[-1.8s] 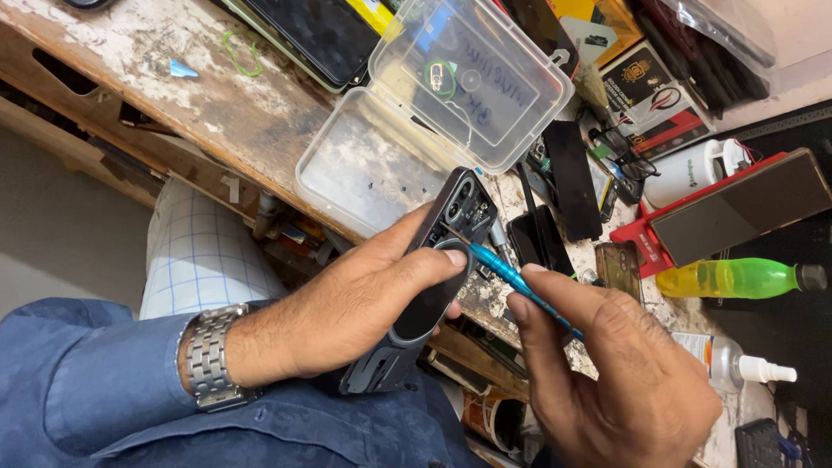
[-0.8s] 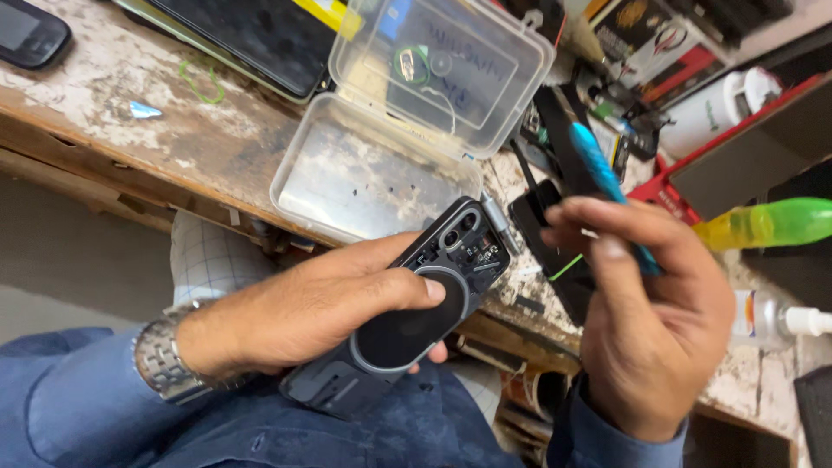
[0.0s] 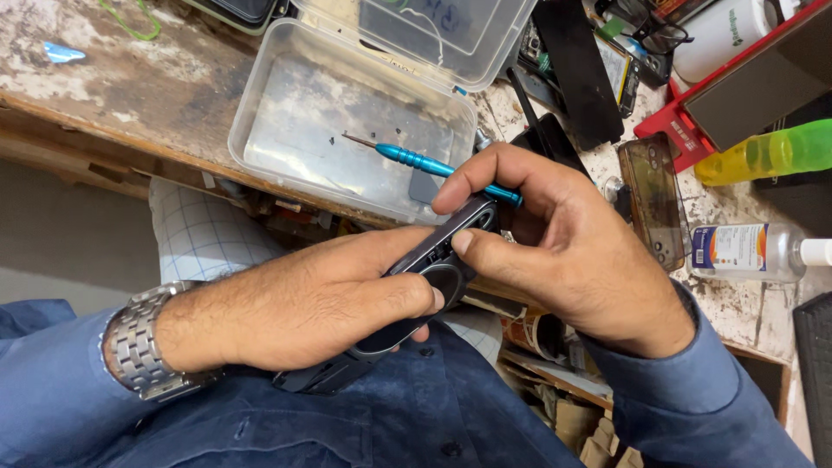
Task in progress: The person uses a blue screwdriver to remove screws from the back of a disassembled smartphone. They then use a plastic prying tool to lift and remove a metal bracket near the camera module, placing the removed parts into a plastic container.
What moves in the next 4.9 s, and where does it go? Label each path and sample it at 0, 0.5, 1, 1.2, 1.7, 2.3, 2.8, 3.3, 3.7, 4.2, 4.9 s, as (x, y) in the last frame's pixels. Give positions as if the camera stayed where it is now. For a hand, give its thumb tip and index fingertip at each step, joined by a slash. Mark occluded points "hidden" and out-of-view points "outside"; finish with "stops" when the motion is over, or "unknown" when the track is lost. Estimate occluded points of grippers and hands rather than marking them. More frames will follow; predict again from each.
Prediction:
disassembled black smartphone: (397, 302) (392, 299) (390, 302) (388, 299) (385, 302) (381, 297) (378, 281) (366, 287) (373, 285) stops
blue screwdriver: (435, 168) (429, 164) (422, 166) (425, 163) (430, 158) (432, 154) (612, 216) (514, 273) (499, 270) (503, 266) (485, 264)
left hand: (435, 291)/(445, 298) (427, 288)/(453, 287) (424, 290)/(445, 289) (420, 288)/(461, 278) (408, 288)/(449, 284) (410, 279)/(449, 279) (390, 257)/(442, 186) (392, 252)/(450, 183) (393, 256)/(445, 193) (389, 258)/(441, 197) (392, 258)/(438, 185)
right hand: (464, 242)/(448, 205) (456, 240)/(449, 212) (455, 237)/(449, 211) (449, 232)/(443, 204) (464, 228)/(440, 191) (447, 240)/(435, 184) (633, 278)/(646, 221) (522, 295)/(607, 280) (503, 293)/(564, 277) (499, 288)/(514, 252) (476, 279)/(479, 269)

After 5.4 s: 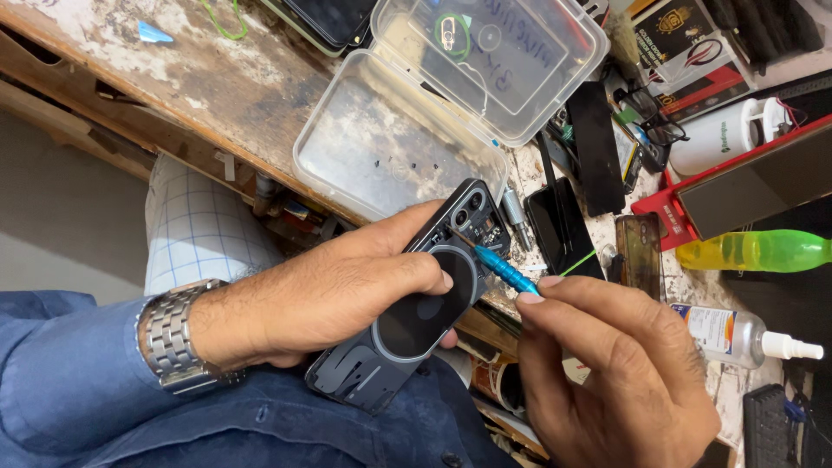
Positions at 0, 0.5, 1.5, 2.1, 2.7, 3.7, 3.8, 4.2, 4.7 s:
disassembled black smartphone: (413, 299) (413, 299) (413, 299) (413, 300) (414, 300) (412, 301) (416, 300) (421, 303) (432, 307)
blue screwdriver: (536, 295) (542, 287) (545, 287) (541, 290) (537, 292) (745, 267) (701, 247) (510, 264) (492, 258)
left hand: (441, 275)/(482, 221) (443, 275)/(489, 218) (438, 276)/(483, 217) (443, 276)/(485, 217) (439, 283)/(483, 226) (441, 297)/(481, 205) (440, 304)/(481, 204) (442, 325)/(488, 196) (452, 344)/(472, 177)
right hand: (524, 310)/(538, 301) (531, 302)/(544, 292) (532, 301)/(549, 291) (533, 299)/(548, 280) (521, 310)/(541, 272) (813, 246)/(773, 257) (655, 234)/(689, 232) (467, 250)/(533, 203) (469, 263)/(516, 172)

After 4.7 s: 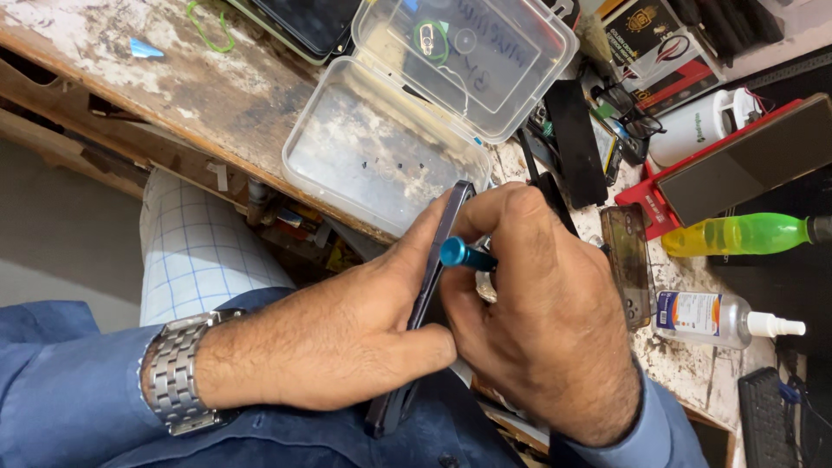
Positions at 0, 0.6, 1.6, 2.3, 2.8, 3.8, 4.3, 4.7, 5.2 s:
disassembled black smartphone: (421, 309) (422, 307) (411, 304) (409, 301) (409, 295) (405, 275) (403, 277) (406, 274) (415, 270)
blue screwdriver: (478, 259) (461, 310) (515, 264) (541, 153) (548, 155) (522, 296) (529, 288) (521, 287) (548, 297)
left hand: (443, 345)/(457, 179) (444, 360)/(442, 183) (430, 340)/(476, 178) (412, 323)/(454, 209) (407, 312)/(444, 197) (425, 286)/(444, 190) (356, 172)/(449, 178) (361, 174)/(446, 187) (378, 192)/(431, 170)
right hand: (457, 264)/(497, 173) (467, 289)/(466, 268) (470, 248)/(514, 239) (496, 155)/(538, 132) (511, 140)/(530, 126) (458, 285)/(479, 241) (470, 277)/(490, 233) (462, 270)/(488, 235) (513, 287)/(518, 248)

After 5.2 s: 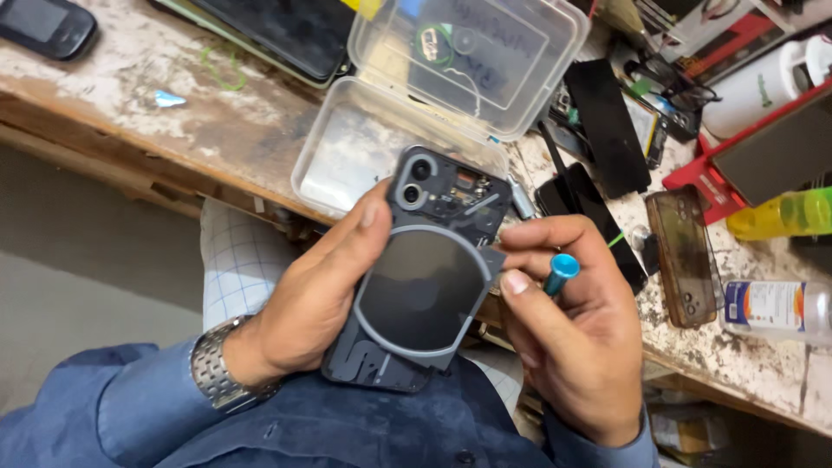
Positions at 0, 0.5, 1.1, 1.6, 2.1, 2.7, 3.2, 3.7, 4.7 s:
disassembled black smartphone: (419, 270) (443, 273) (451, 277) (454, 280) (446, 281) (431, 275) (433, 273) (428, 274) (278, 143)
blue screwdriver: (554, 286) (577, 366) (569, 393) (562, 410) (557, 398) (564, 336) (558, 329) (560, 303) (607, 337)
left hand: (371, 203)/(430, 174) (415, 248)/(441, 180) (427, 256)/(467, 181) (426, 257)/(465, 175) (425, 260)/(465, 179) (444, 279)/(454, 176) (440, 279)/(447, 177) (437, 279)/(441, 184) (317, 156)/(325, 123)
right hand: (516, 279)/(519, 239) (515, 361)/(495, 340) (511, 382)/(483, 372) (513, 398)/(475, 390) (505, 390)/(476, 383) (489, 314)/(503, 283) (483, 301)/(508, 275) (484, 295)/(527, 256) (599, 324)/(594, 289)

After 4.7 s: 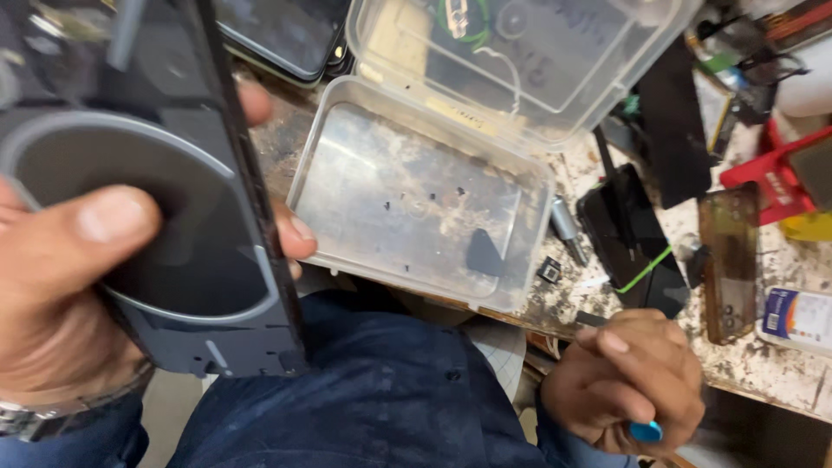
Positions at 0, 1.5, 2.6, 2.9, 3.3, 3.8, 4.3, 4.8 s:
disassembled black smartphone: (143, 169) (145, 107) (128, 155) (122, 191) (132, 167) (238, 214) (327, 246) (338, 239)
blue screwdriver: (643, 428) hidden (643, 424) (618, 421) (627, 411) (504, 433) (478, 360) (475, 351)
left hand: (193, 196)/(243, 119) (162, 121)/outside (125, 148)/outside (83, 180)/outside (82, 148)/outside (222, 225)/(164, 6) (297, 243)/(253, 27) (300, 228)/(299, 83)
right hand: (634, 413)/(631, 346) (647, 348)/(635, 315) (614, 376)/(615, 327) (597, 366)/(597, 330) (610, 341)/(601, 324) (397, 398)/(452, 251) (370, 349)/(427, 228) (387, 345)/(427, 239)

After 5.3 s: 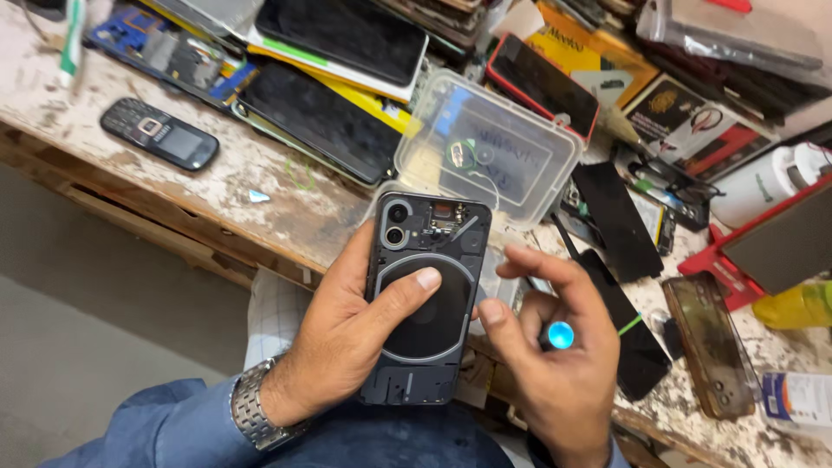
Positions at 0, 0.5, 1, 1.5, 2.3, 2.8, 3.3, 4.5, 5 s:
disassembled black smartphone: (422, 299) (429, 314) (438, 325) (442, 331) (446, 326) (446, 327) stops
blue screwdriver: (555, 338) (550, 326) (545, 307) (540, 299) (539, 298) (537, 295) (534, 291) stops
left hand: (428, 275)/(435, 221) (439, 298)/(446, 245) (454, 320)/(461, 271) (455, 323)/(463, 277) (455, 324)/(456, 290) (458, 324)/(459, 288) (454, 318)/(462, 278) (449, 315)/(457, 277) (456, 319)/(462, 288)
right hand: (485, 309)/(513, 253) (482, 297)/(512, 242) (477, 283)/(493, 245) (479, 287)/(494, 259) (488, 299)/(491, 270) (487, 294)/(489, 267) (485, 292)/(483, 261) (480, 294)/(477, 256) (484, 294)/(485, 268)

